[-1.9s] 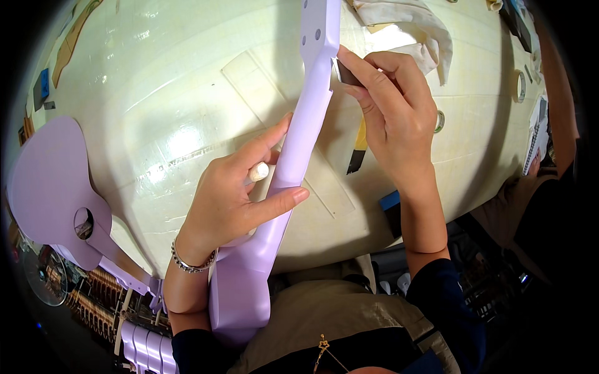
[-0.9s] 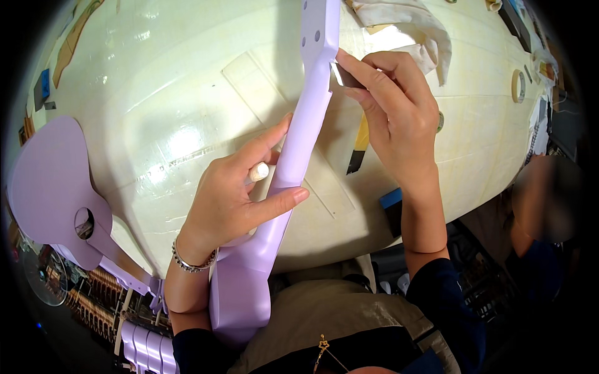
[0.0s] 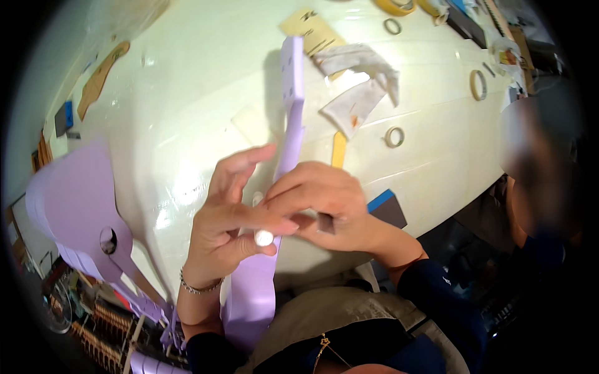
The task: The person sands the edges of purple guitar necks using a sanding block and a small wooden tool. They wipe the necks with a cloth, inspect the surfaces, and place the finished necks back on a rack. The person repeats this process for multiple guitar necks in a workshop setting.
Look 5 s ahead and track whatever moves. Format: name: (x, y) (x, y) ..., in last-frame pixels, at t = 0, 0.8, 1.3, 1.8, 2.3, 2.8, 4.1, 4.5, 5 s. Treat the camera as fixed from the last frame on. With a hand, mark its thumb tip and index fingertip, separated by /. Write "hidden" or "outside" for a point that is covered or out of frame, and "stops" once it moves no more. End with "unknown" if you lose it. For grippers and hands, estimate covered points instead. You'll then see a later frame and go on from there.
white marker pen: (262, 230) outside hidden hidden hidden hidden hidden hidden hidden
pointed silver blade with yellow handle: (326, 223) (394, 97) (409, 62) (414, 79) stops
stained white cloth: (362, 86) (362, 86) (362, 86) (362, 93) (319, 123) (298, 114) (328, 104) (312, 125) (315, 144)
left hand: (282, 256)/(288, 226) (277, 235)/(276, 198) (277, 230)/(275, 194) (281, 224)/(276, 186) (284, 228)/(280, 193) stops
right hand: (272, 224)/(271, 210) outside (399, 63)/(405, 47) (386, 93)/(399, 87) (318, 116)/(313, 103) (309, 116)/(299, 107) (336, 81)/(339, 69) (299, 99)/(316, 96) (299, 108)/(304, 104)

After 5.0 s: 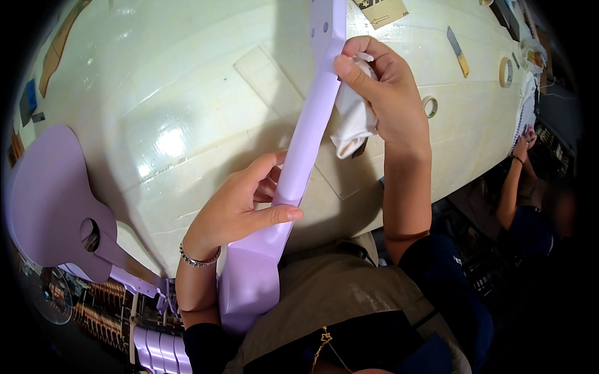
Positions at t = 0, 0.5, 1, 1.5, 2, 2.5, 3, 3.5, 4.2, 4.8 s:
purple ukulele: (285, 204) (286, 204) (285, 206) (284, 206) (284, 206) (285, 205) (285, 204) (212, 247) outside outside
stained white cloth: (355, 108) (359, 79) (352, 99) (349, 101) (349, 94) (350, 101) (356, 64) (394, 60) stops
left hand: (302, 213)/(295, 162) (302, 215)/(295, 162) (299, 216)/(296, 164) (301, 218)/(296, 164) (301, 217)/(296, 164) (302, 216)/(297, 168) (300, 214)/(294, 164) (221, 234)/(223, 214) outside outside
right hand: (338, 57)/(340, 52) (370, 49)/(368, 32) (347, 57)/(352, 54) (342, 61)/(345, 61) (347, 53)/(347, 55) (352, 61)/(359, 53) (338, 39)/(370, 39) (441, 135)/(448, 113) (401, 201)/(369, 168) (369, 232)/(338, 203)

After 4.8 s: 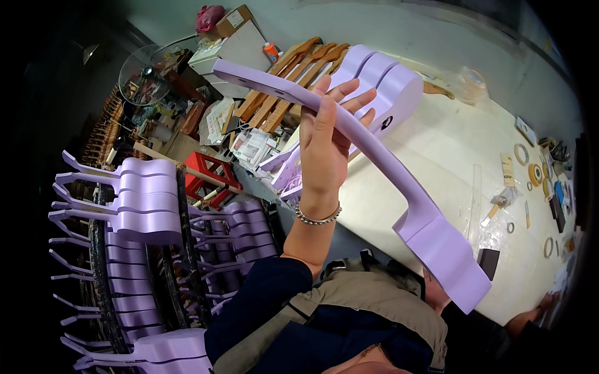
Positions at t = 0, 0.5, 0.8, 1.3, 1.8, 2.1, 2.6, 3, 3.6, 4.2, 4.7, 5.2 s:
purple ukulele: (404, 182) (428, 207) (444, 210) (451, 198) (465, 165) (487, 188) (483, 182) (508, 193) (505, 200) (501, 208) (484, 199) (457, 164)
thin purple masking tape strip: hidden hidden hidden hidden hidden hidden hidden hidden (463, 221) (460, 170) hidden hidden
left hand: (315, 96)/(329, 77) (283, 117)/(358, 114) (349, 107)/(372, 101) (403, 92)/(376, 74) (471, 74)/(481, 95) (511, 131)/(518, 158) (514, 122)/(513, 109) (448, 202)/(446, 198) (468, 217)/(467, 216) (451, 158)/(451, 160) unknown

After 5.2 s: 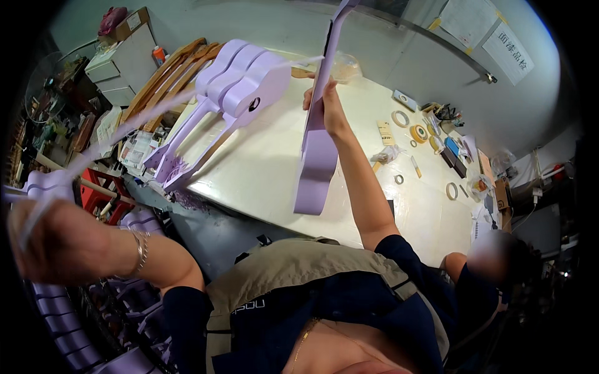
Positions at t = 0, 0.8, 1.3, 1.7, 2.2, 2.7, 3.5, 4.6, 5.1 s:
purple ukulele: (316, 117) (337, 115) (342, 132) (352, 136) (365, 151) (334, 193) (334, 185) (337, 179) (338, 180)
dark flat scraper with yellow handle: (375, 167) (375, 167) (375, 167) (375, 167) (375, 167) (375, 167) (378, 176) (361, 168) (355, 164)
thin purple masking tape strip: hidden (209, 249) (179, 194) hidden hidden hidden hidden hidden hidden
right hand: (335, 80)/(311, 76) (333, 97)/(339, 81) (339, 120)/(344, 104) (357, 119)/(373, 113) (380, 108)/(361, 126) (336, 164)/(323, 177) (380, 185)/(381, 179) (359, 183)/(354, 189) (355, 184)/(355, 180)

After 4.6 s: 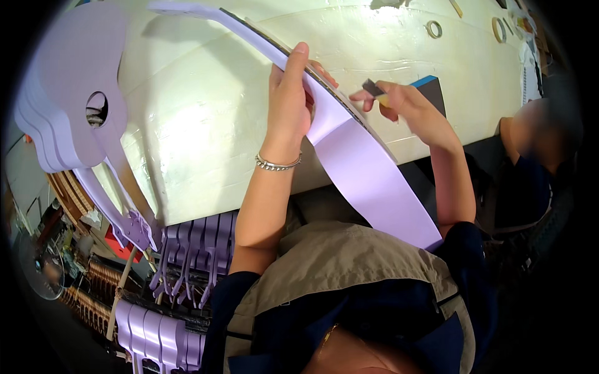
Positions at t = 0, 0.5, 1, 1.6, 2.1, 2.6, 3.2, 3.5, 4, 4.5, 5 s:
purple ukulele: (323, 101) (326, 104) (325, 104) (326, 103) (326, 103) (327, 106) (324, 113) (325, 105) (328, 109) (325, 112) (335, 106)
dark flat scraper with yellow handle: (379, 94) (359, 95) (351, 98) (351, 99) (359, 110) (373, 111) (413, 97) (408, 69) (319, 23) (333, 12) outside
left hand: (304, 45)/(310, 58) (300, 44)/(308, 64) (300, 44)/(309, 66) (300, 43)/(309, 66) (300, 44)/(309, 66) (297, 44)/(309, 69) (317, 79)/(306, 68) (343, 112)/(312, 71) (346, 119)/(311, 72) (343, 119)/(308, 72) (328, 95)/(319, 74)
right hand: (374, 99)/(364, 100) (367, 99)/(362, 90) (369, 101)/(359, 95) (371, 107)/(363, 98) (379, 114)/(373, 107) (382, 119)/(379, 109) (386, 97)/(376, 89) (411, 60)/(388, 34) (330, 20)/(318, 22) (298, 22)/(289, 19) (250, 0)/outside

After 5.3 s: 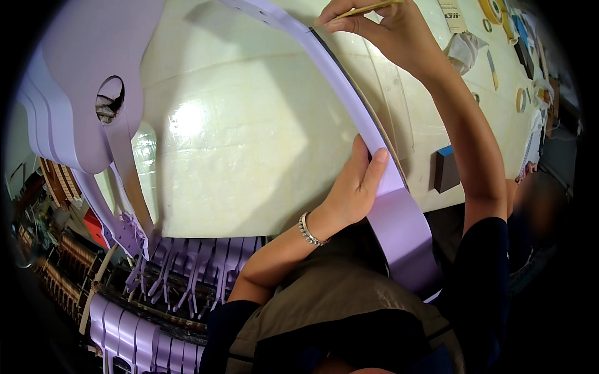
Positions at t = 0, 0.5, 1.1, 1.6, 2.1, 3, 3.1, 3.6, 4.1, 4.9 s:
dark flat scraper with yellow handle: (358, 12) (395, 56) (421, 130) (437, 181) (435, 184) (450, 95) stops
blue and dark gray sanding block: (446, 168) (446, 168) (446, 168) hidden hidden (456, 164) (453, 172) (436, 179) (427, 166) (349, 49)
left hand: (380, 152)/(370, 125) (377, 149)/(372, 126) (363, 140)/(372, 123) (357, 137)/(367, 119) (357, 135)/(367, 119) (386, 166)/(364, 117) (378, 146)/(365, 118) (365, 132)/(368, 119) (364, 131)/(370, 119) (370, 140)/(376, 126)
right hand: (329, 25)/(322, 19) (362, 69)/(358, 62) (397, 141)/(397, 133) (415, 182)/(415, 174) (414, 193)/(415, 180) (440, 172)/(465, 134) (442, 177)/(455, 134) (421, 187)/(429, 152) (416, 168)/(421, 132) (343, 32)/(353, 20)

